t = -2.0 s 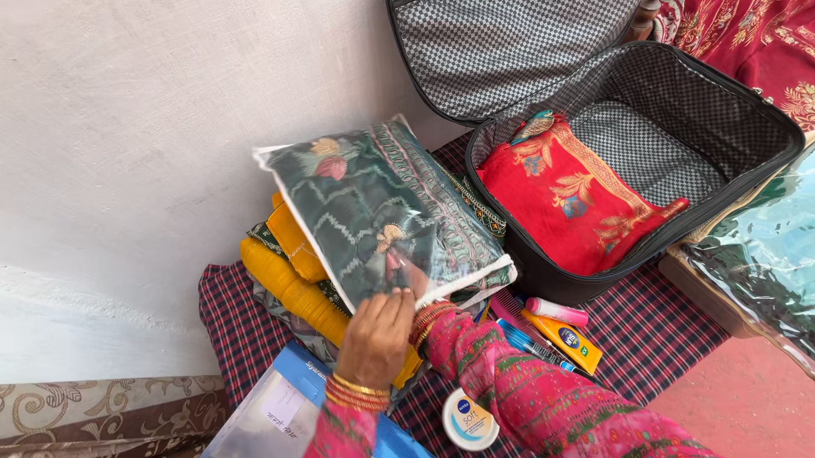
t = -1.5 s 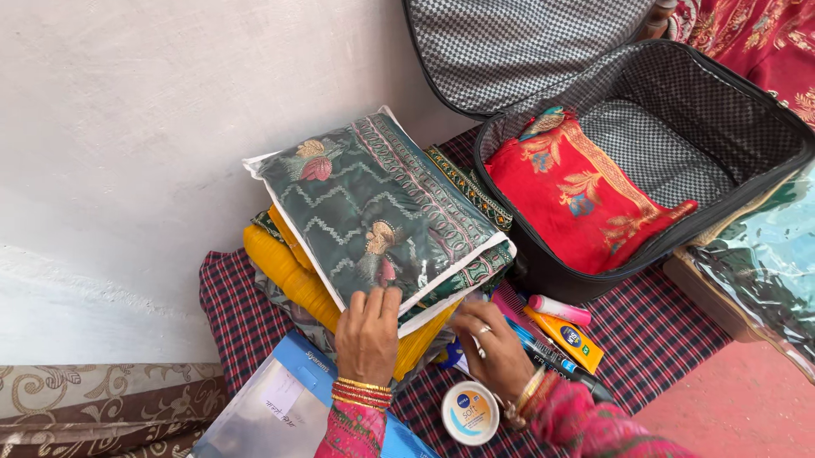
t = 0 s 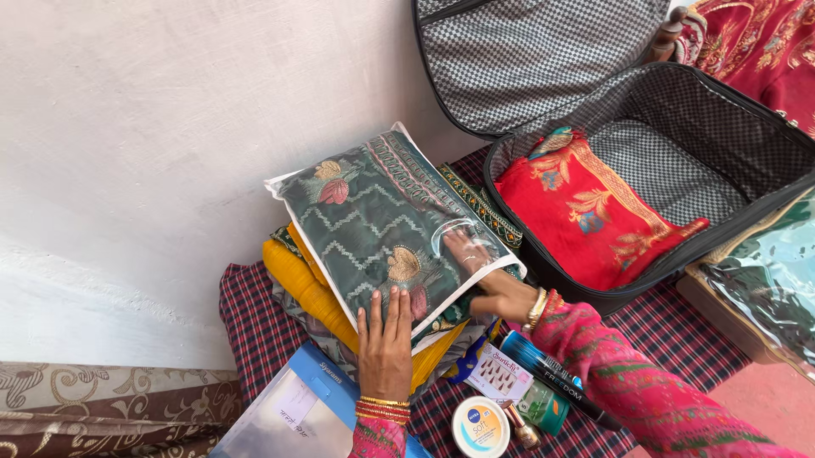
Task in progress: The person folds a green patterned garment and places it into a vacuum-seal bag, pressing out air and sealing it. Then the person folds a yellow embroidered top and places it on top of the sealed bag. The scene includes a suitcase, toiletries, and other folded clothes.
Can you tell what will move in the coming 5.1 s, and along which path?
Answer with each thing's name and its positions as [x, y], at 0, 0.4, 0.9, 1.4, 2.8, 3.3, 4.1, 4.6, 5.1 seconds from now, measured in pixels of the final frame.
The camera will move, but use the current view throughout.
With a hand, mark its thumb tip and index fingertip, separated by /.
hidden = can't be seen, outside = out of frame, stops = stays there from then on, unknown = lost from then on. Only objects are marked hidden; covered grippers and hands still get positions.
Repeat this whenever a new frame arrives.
clear zip bag with green patterned garment: [388, 229] [376, 238] [374, 234] [386, 232] [383, 241] [379, 242] [376, 243] [376, 243] [389, 246]
left hand: [403, 325]/[403, 289] [401, 320]/[401, 283] [410, 321]/[412, 287] [400, 325]/[400, 307] [406, 354]/[391, 340] [401, 363]/[400, 355] [404, 364]/[404, 354] [403, 363]/[395, 360] [392, 379]/[381, 372]
right hand: [463, 303]/[447, 234] [433, 232]/[410, 197] [430, 219]/[437, 193] [454, 309]/[440, 262] [443, 323]/[431, 314] [412, 380]/[415, 366] [438, 365]/[438, 352] [413, 355]/[413, 348] [492, 297]/[491, 287]

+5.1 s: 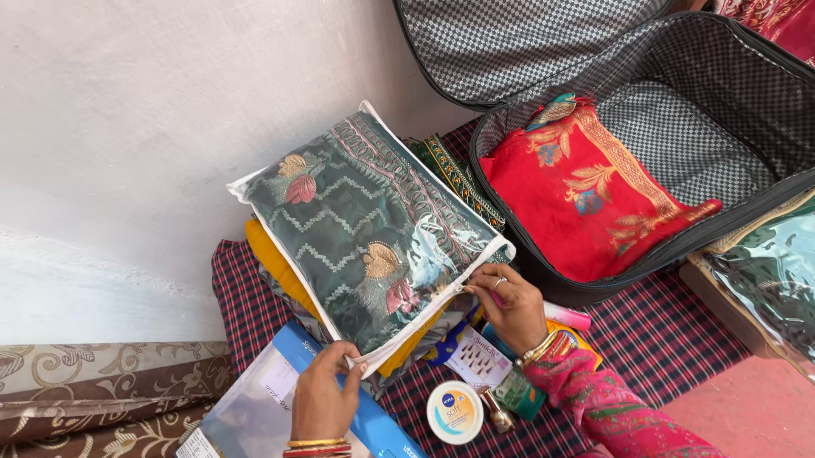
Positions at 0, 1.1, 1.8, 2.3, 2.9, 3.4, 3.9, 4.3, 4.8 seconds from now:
clear zip bag with green patterned garment: [367, 232] [362, 239] [364, 238] [372, 241] [371, 239] [358, 243] [360, 249] [353, 246] [350, 246]
left hand: [365, 364]/[354, 357] [370, 377]/[350, 368] [387, 385]/[366, 374] [390, 383]/[369, 372] [401, 370]/[384, 371] [399, 374]/[383, 368] [392, 384]/[374, 371] [392, 319]/[345, 282] [404, 301]/[359, 253]
right hand: [472, 289]/[472, 279] [480, 274]/[479, 272] [483, 290]/[482, 286] [482, 277]/[489, 260] [506, 224]/[506, 218] [472, 225]/[483, 231] [483, 252]/[487, 253] [471, 313]/[444, 293] [460, 304]/[434, 271]

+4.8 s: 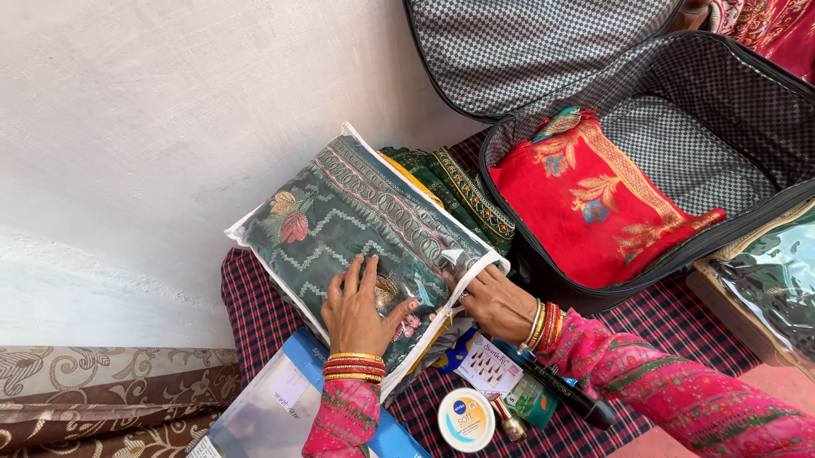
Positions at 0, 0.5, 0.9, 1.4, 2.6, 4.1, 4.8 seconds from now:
left hand: [417, 306]/[371, 258] [417, 311]/[373, 258] [414, 312]/[373, 259] [417, 315]/[342, 255] [420, 328]/[345, 256] [470, 276]/[467, 261] [419, 291]/[339, 268]
right hand: [472, 309]/[446, 276] [472, 314]/[452, 275] [461, 304]/[437, 277] [440, 325]/[407, 251] [438, 292]/[413, 250] [418, 277]/[393, 235] [410, 272]/[382, 223]

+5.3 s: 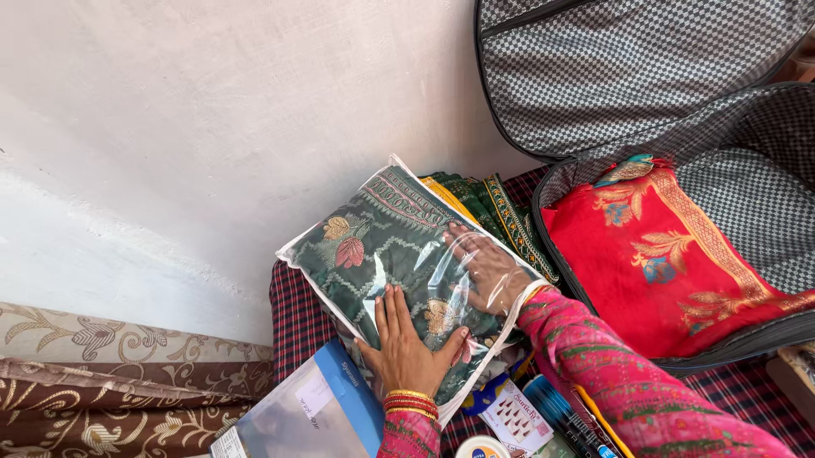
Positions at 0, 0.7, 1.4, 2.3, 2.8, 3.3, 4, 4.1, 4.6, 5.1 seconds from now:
clear zip bag with green patterned garment: [407, 277] [430, 286] [435, 286] [441, 272] [436, 270] [433, 270] [437, 277] [439, 275] [433, 272] [431, 273]
left hand: [466, 332]/[392, 289] [467, 365]/[393, 310] [436, 377]/[401, 377] [403, 332]/[389, 332] [422, 372]/[402, 369] [435, 378]/[433, 380] [469, 357]/[470, 353] [473, 357]/[470, 352] [483, 356]/[483, 350] [483, 354]/[485, 345]
right hand: [453, 288]/[446, 232] [486, 320]/[483, 265] [496, 329]/[493, 276] [500, 293]/[491, 244] [511, 335]/[499, 297] [520, 324]/[520, 301] [526, 392]/[513, 361] [515, 389]/[512, 355] [512, 386]/[510, 364] [505, 377]/[503, 362]

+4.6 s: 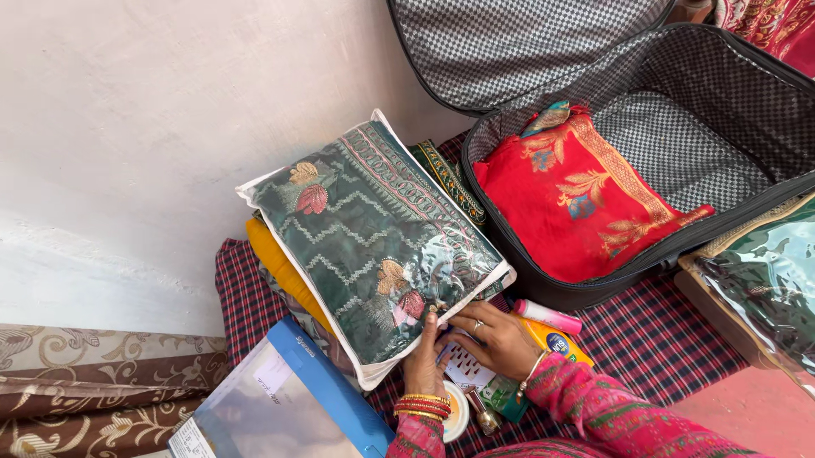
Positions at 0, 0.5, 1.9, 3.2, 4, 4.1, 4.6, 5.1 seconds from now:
clear zip bag with green patterned garment: [373, 244] [370, 244] [379, 250] [361, 247] [354, 241] stops
left hand: [430, 320]/[433, 316] [429, 317]/[433, 310] [445, 314]/[448, 315] [435, 311]/[453, 319] [440, 311]/[449, 312] [440, 315]/[450, 314] [443, 307]/[454, 308] [438, 302]/[443, 296]
right hand: [455, 340]/[451, 320] [446, 332]/[444, 319] [480, 345]/[476, 331] [439, 339]/[458, 321] [441, 336]/[458, 316] [441, 333]/[455, 320] [451, 325]/[452, 315] [465, 318]/[463, 314]

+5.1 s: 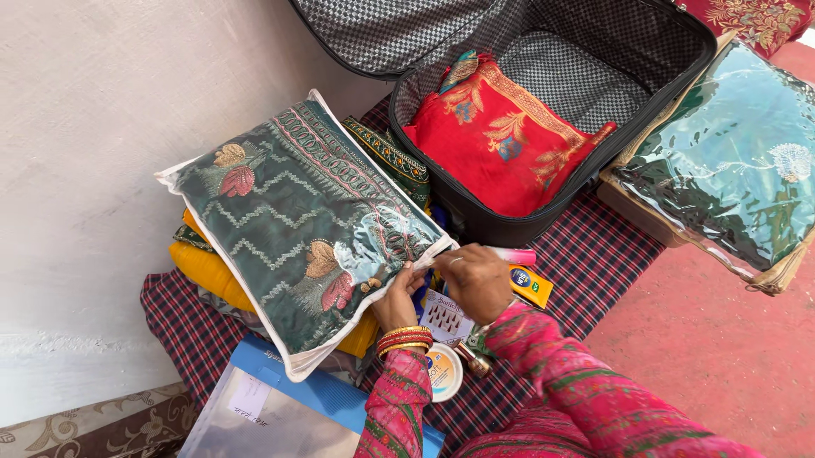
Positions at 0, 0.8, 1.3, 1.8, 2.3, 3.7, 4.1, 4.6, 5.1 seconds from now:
clear zip bag with green patterned garment: [307, 228] [288, 226] [298, 237] [328, 248] [603, 200] [811, 100] outside outside outside
left hand: [406, 265]/[408, 259] [361, 267]/[322, 231] [278, 269]/[248, 295] [272, 283]/[237, 262] [478, 217]/[440, 187] [709, 159]/[655, 122] [726, 155]/[674, 113] [734, 151]/[666, 114] [631, 203]/[588, 184]
right hand: [441, 266]/[437, 263] [374, 290]/[361, 239] [373, 229]/[405, 210] [432, 247]/[431, 220] [644, 250]/[652, 208] [786, 167]/[788, 158] [803, 176]/outside outside [735, 183]/[787, 111]

